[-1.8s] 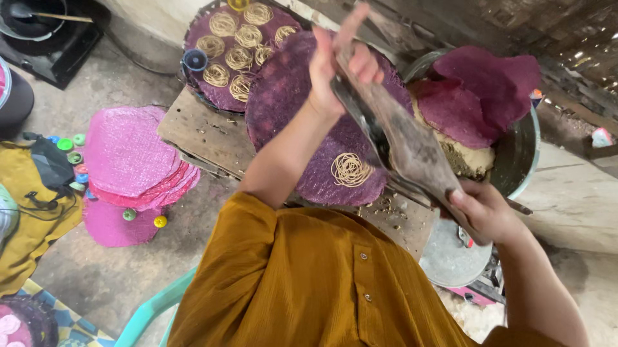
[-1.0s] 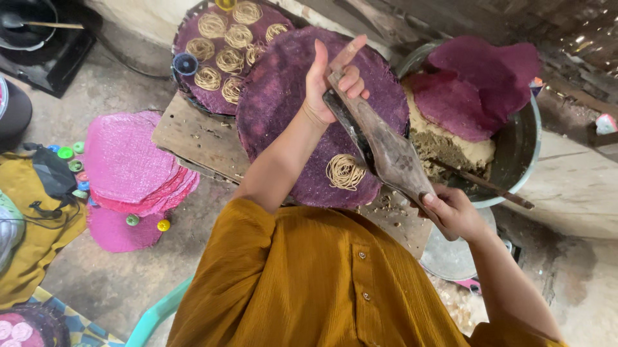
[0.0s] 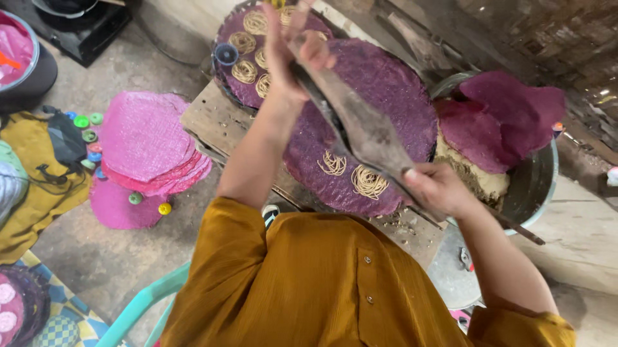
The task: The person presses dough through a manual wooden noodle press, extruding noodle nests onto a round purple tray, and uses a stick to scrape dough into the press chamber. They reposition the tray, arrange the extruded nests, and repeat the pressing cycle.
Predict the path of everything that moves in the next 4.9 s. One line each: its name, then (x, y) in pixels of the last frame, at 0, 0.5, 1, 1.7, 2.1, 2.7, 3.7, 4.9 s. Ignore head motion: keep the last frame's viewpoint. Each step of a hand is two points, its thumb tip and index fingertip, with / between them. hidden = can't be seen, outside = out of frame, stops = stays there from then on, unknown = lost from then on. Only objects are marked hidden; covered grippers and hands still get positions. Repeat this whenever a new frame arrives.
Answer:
light wooden press handle with white plunger: (367, 133) (352, 139) (365, 156) (347, 113) (349, 115) (347, 122) (347, 109) (569, 206)
dark wooden press handle with metal dough chamber: (338, 135) (324, 141) (339, 152) (323, 120) (322, 117) (325, 134) hidden (543, 180)
left hand: (265, 17)/(315, 3) (241, 19)/(296, 1) (279, 53)/(321, 44) outside (231, 13)/outside (227, 16)/(281, 11) (319, 96)/(325, 98) (495, 176)/(513, 159)
right hand: (409, 178)/(403, 189) (397, 185)/(394, 179) (402, 195)/(400, 187) (386, 141)/(378, 162) (391, 136)/(392, 149) (393, 153)/(393, 158) (384, 149)/(384, 148) (534, 243)/(516, 237)

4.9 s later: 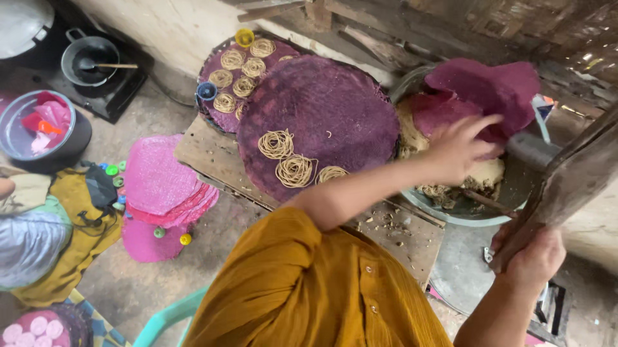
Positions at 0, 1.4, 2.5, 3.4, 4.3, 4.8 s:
light wooden press handle with white plunger: (570, 183) (600, 208) (401, 187) (400, 197) (397, 204) (414, 193)
dark wooden press handle with metal dough chamber: (536, 159) (410, 160) (321, 160) (328, 167) (362, 162) (415, 160)
brown wooden dough stick: (492, 204) (492, 204) (500, 198) (499, 195) (590, 197) (605, 155)
left hand: (484, 163)/(499, 142) (410, 171)/(413, 159) (356, 183)/(361, 163) (356, 190)/(366, 171) (376, 174)/(378, 152) (399, 170)/(404, 155)
right hand: (539, 229)/(520, 225) outside (481, 200)/(487, 203) (476, 193)/(475, 196) (558, 197)/(548, 189) outside/(616, 162)

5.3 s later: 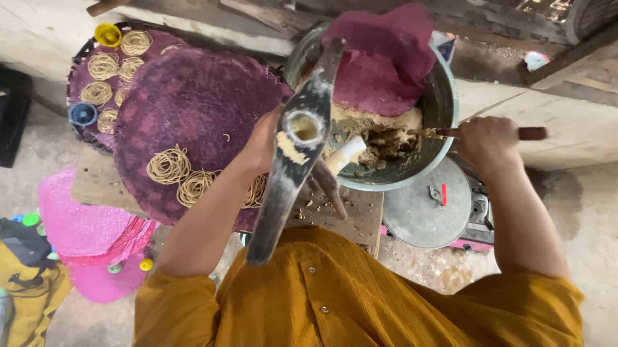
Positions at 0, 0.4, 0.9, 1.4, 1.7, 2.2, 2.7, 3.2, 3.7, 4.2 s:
light wooden press handle with white plunger: (330, 173) (322, 184) (318, 184) (314, 180) (315, 180) (313, 176) stops
dark wooden press handle with metal dough chamber: (303, 127) (290, 146) (280, 153) (272, 153) (270, 155) (262, 152) (249, 151) (257, 150) (261, 149) (251, 150)
brown wooden dough stick: (468, 133) (425, 143) (435, 147) (424, 159) (402, 171) (403, 160) (369, 145) (397, 157) (387, 153) (363, 166)
left hand: (309, 143)/(304, 113) (297, 166)/(293, 130) (280, 149)/(286, 137) (274, 143)/(288, 136) (272, 143)/(287, 129) (271, 134)/(286, 124) (262, 136)/(277, 128) (273, 134)/(287, 128) (276, 131)/(290, 127) (265, 131)/(280, 129)
right hand: (464, 133)/(467, 138) (413, 145)/(415, 149) (422, 153)/(426, 157) (411, 166)/(414, 168) (390, 177)/(390, 176) (383, 162)/(382, 165) (368, 152)/(362, 146) (371, 162)/(376, 166) (380, 159)/(376, 157) (352, 169)/(358, 173)

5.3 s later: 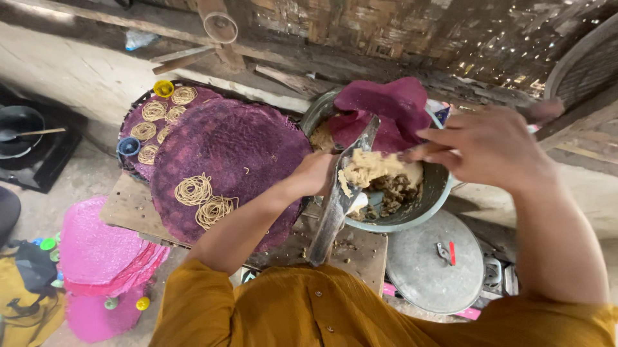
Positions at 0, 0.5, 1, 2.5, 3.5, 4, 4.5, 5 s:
light wooden press handle with white plunger: (353, 205) (346, 203) (353, 200) (355, 208) (363, 201) (357, 201) (336, 204) (338, 185)
dark wooden press handle with metal dough chamber: (343, 183) (334, 165) (344, 171) (348, 171) (352, 155) (347, 152) (271, 123) (251, 114)
brown wooden dough stick: (459, 140) (461, 144) (443, 143) (435, 151) (410, 179) (414, 177) (397, 196) (392, 217)
left hand: (341, 178)/(340, 167) (328, 164)/(327, 155) (338, 171)/(336, 161) (342, 172)/(340, 166) (341, 156)/(341, 145) (342, 156)/(342, 149) (279, 146)/(290, 131) (267, 134)/(276, 118)
right hand: (429, 156)/(419, 136) (433, 154)/(442, 142) (401, 159)/(404, 153) (393, 159)/(393, 160) (398, 175)/(408, 168) (405, 180)/(413, 173) (382, 194)/(384, 184) (387, 219)/(386, 211)

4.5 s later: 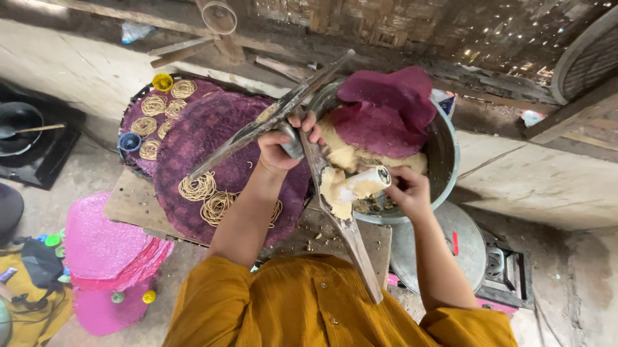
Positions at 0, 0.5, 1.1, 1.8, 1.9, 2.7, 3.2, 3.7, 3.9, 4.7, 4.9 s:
light wooden press handle with white plunger: (340, 198) (342, 178) (367, 137) (313, 193) (321, 203) (241, 147) (266, 139) (279, 143) (275, 146) (279, 171) (301, 171)
dark wooden press handle with metal dough chamber: (273, 116) (252, 107) (379, 197) (183, 118) (177, 133) (233, 167) (222, 161) (262, 163) (257, 163) (258, 182) (277, 184)
brown wooden dough stick: (401, 188) (396, 209) (413, 190) (407, 204) stops
left hand: (282, 139)/(293, 124) (270, 128)/(279, 111) (365, 170)/(371, 152) (243, 145)/(241, 116) (232, 168)/(232, 135) (248, 176)/(237, 143) (160, 137)/(196, 91) (154, 82)/(199, 51) (153, 90)/(192, 60) (157, 102)/(206, 81) (240, 141)/(264, 140)
right hand: (385, 185)/(387, 176) (391, 211)/(389, 202) (400, 194)/(401, 190) (434, 168)/(381, 167) (384, 186)/(335, 191) (258, 212)/(249, 157) (293, 207)/(276, 180) (324, 178)/(320, 181) (319, 180)/(317, 182) (335, 217)/(323, 205) (334, 223)/(319, 205)

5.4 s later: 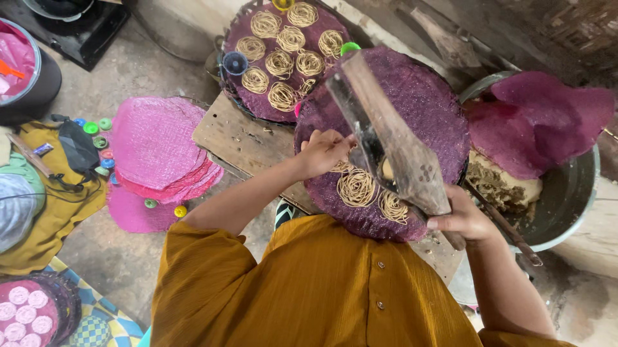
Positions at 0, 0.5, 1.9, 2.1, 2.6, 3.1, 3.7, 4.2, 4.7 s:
light wooden press handle with white plunger: (406, 156) (438, 154) (416, 157) (425, 164) (414, 162) (455, 152) (436, 157) (450, 167) (436, 180)
dark wooden press handle with metal dough chamber: (375, 159) (399, 160) (383, 147) (393, 156) (383, 154) (423, 151) (409, 158) (423, 163) (408, 171)
left hand: (353, 142)/(344, 154) (333, 7)/(417, 7) (332, 8)/outside (346, 27)/(403, 18) (381, 142)/(383, 145) (384, 63)/(387, 57) (396, 26)/(433, 24) (402, 22)/(440, 19) (380, 39)/(432, 42)
right hand: (433, 226)/(414, 192) (464, 229)/(425, 190) (436, 215)/(430, 190) (444, 222)/(440, 195) (433, 220)/(430, 189) (462, 215)/(443, 194) (456, 194)/(438, 207) (467, 207)/(464, 199) (451, 222)/(452, 206)

